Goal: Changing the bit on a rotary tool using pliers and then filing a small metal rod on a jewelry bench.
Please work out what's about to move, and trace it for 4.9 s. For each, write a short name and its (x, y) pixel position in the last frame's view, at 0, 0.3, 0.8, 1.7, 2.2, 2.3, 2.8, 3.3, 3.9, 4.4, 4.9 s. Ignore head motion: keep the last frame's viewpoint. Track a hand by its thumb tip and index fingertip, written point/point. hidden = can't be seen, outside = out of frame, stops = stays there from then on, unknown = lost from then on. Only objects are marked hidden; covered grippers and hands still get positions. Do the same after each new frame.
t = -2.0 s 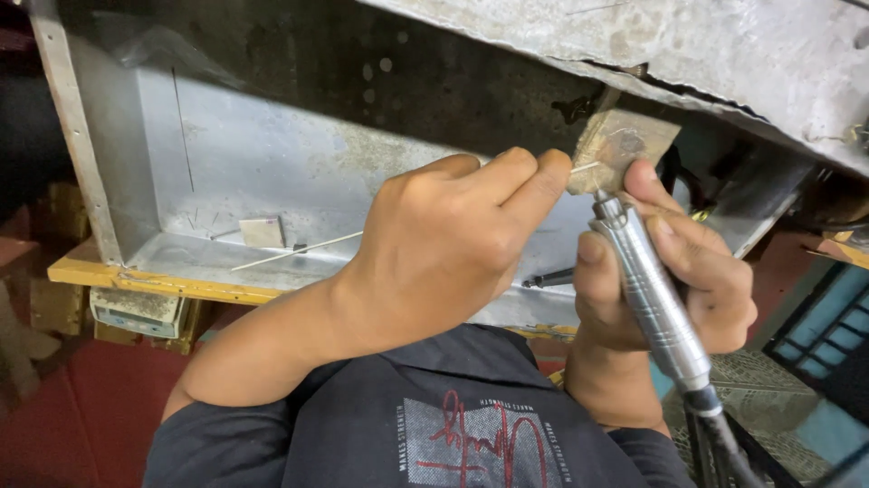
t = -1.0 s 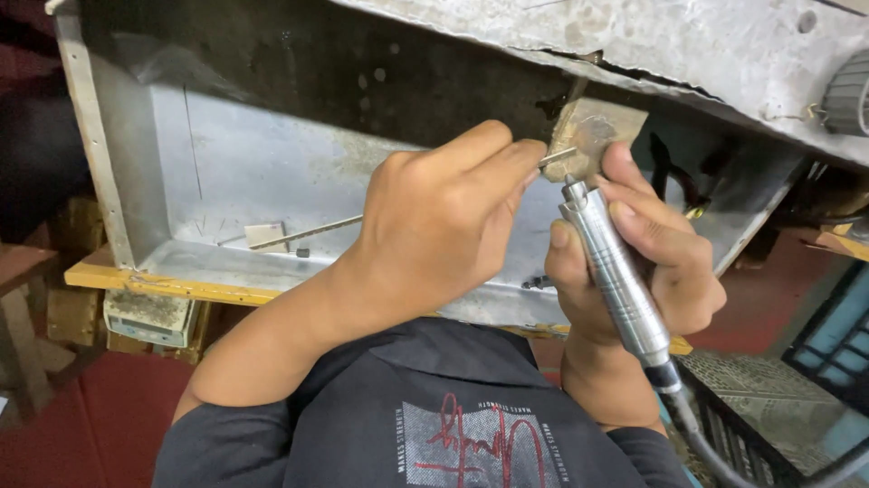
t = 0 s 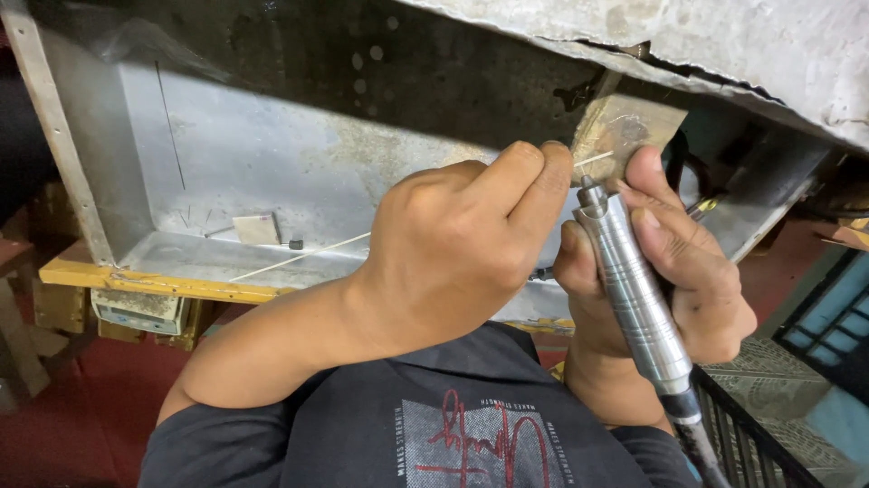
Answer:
left hand: (508, 170)/(546, 164) (506, 165)/(544, 166) (501, 178)/(545, 167) (508, 168)/(545, 161) (511, 187)/(550, 170) (508, 185)/(551, 164) (519, 181)/(553, 159) (516, 186)/(552, 166) (516, 186)/(551, 163) (510, 188)/(545, 169) (517, 191)/(551, 168)

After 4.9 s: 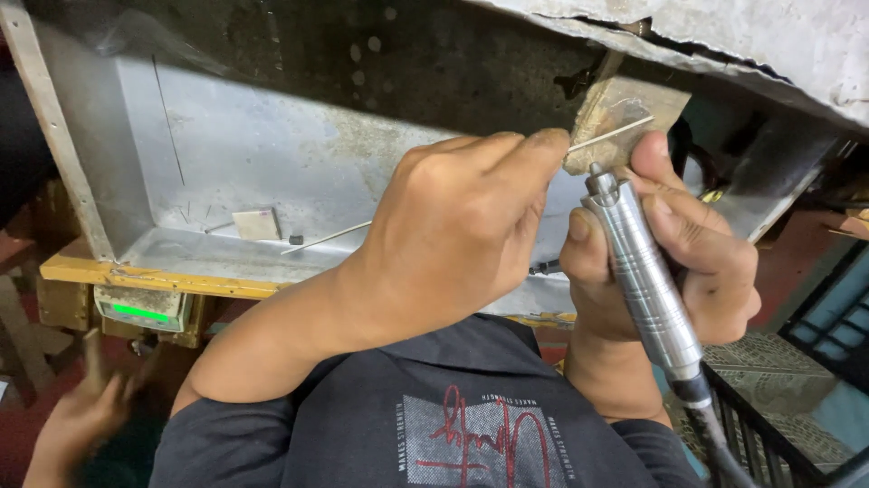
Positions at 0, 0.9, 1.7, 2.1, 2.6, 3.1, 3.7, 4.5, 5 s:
silver rotary tool handpiece: (642, 277) (634, 275) (633, 275) (633, 275) (631, 274) (631, 274) (629, 275) (625, 272) (631, 275)
left hand: (519, 180)/(554, 156) (522, 176)/(555, 149) (513, 178)/(549, 156) (513, 184)/(550, 156) (515, 180)/(552, 154) (518, 183)/(552, 142) (490, 185)/(526, 180) (501, 175)/(540, 163) (510, 182)/(537, 175)
right hand: (581, 226)/(661, 224) (564, 221)/(651, 218) (561, 219)/(653, 219) (567, 220)/(652, 223) (562, 214)/(649, 219) (566, 214)/(650, 223) (561, 219)/(647, 219) (555, 216)/(647, 217) (567, 219)/(651, 224)

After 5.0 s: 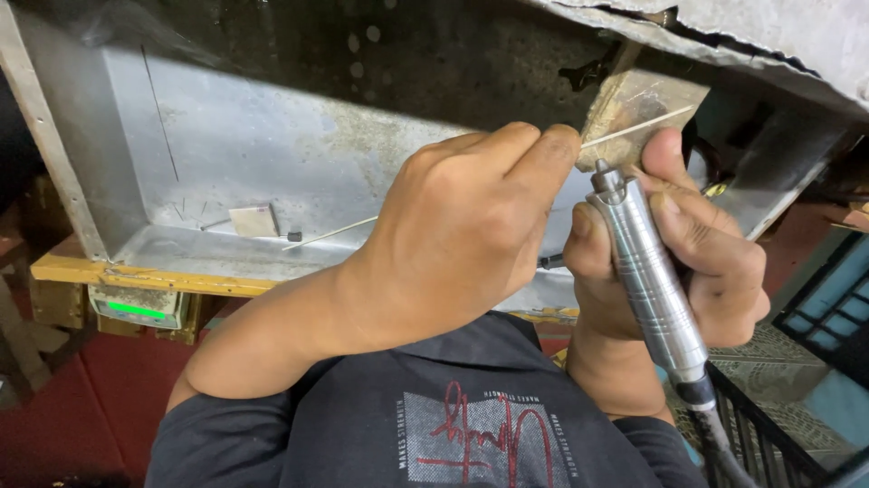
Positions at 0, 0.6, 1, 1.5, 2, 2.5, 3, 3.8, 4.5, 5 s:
left hand: (519, 179)/(549, 172) (520, 177)/(565, 143) (523, 177)/(567, 144) (517, 188)/(565, 132) (522, 179)/(563, 142) (523, 167)/(568, 133) (521, 180)/(562, 139) (518, 180)/(571, 123) (522, 176)/(556, 154) (528, 161)/(567, 139)

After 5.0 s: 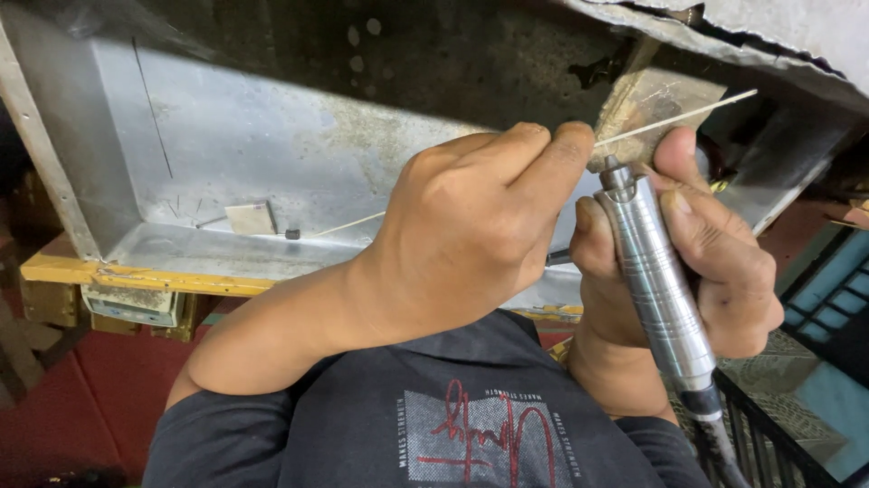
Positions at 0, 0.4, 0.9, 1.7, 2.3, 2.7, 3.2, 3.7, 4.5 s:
left hand: (537, 162)/(578, 140) (526, 174)/(570, 157) (538, 166)/(575, 149) (529, 180)/(576, 150) (532, 171)/(578, 146) (535, 162)/(581, 144) (522, 172)/(562, 171) (543, 163)/(579, 148) (537, 169)/(581, 142)
right hand: (583, 208)/(681, 224) (587, 215)/(681, 225) (582, 211)/(677, 225) (592, 225)/(685, 227) (582, 222)/(679, 225) (576, 225)/(677, 224) (581, 225)/(678, 221) (572, 230)/(673, 225) (591, 225)/(683, 222)

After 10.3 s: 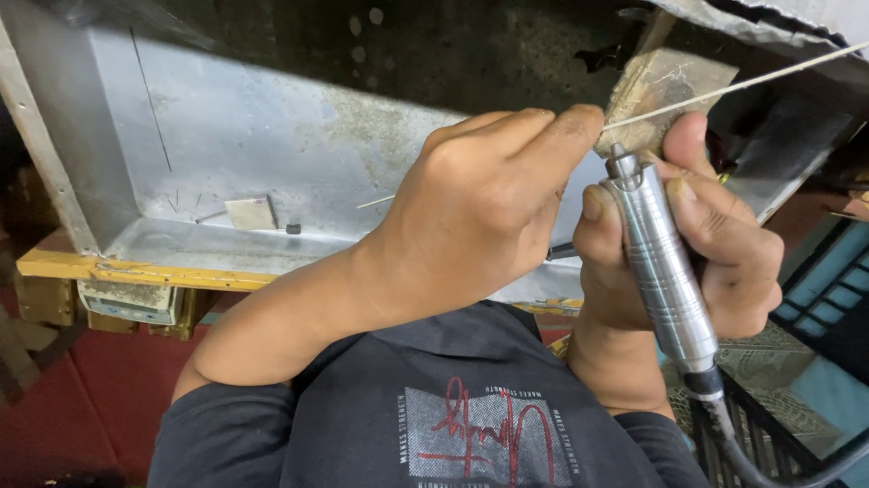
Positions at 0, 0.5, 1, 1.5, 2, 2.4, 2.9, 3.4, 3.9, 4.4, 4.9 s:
long thin metal rod: (616, 125) (619, 124) (618, 124) (644, 116) (635, 120) (635, 119) (636, 119) (634, 119) (636, 119) (648, 112) (646, 114)
left hand: (537, 163)/(591, 123) (548, 152)/(591, 125) (545, 160)/(595, 124) (575, 142)/(586, 148) (537, 154)/(583, 142) (542, 156)/(590, 127) (538, 159)/(588, 131) (539, 161)/(585, 131) (541, 157)/(586, 132) (554, 148)/(596, 126) (535, 159)/(578, 147)

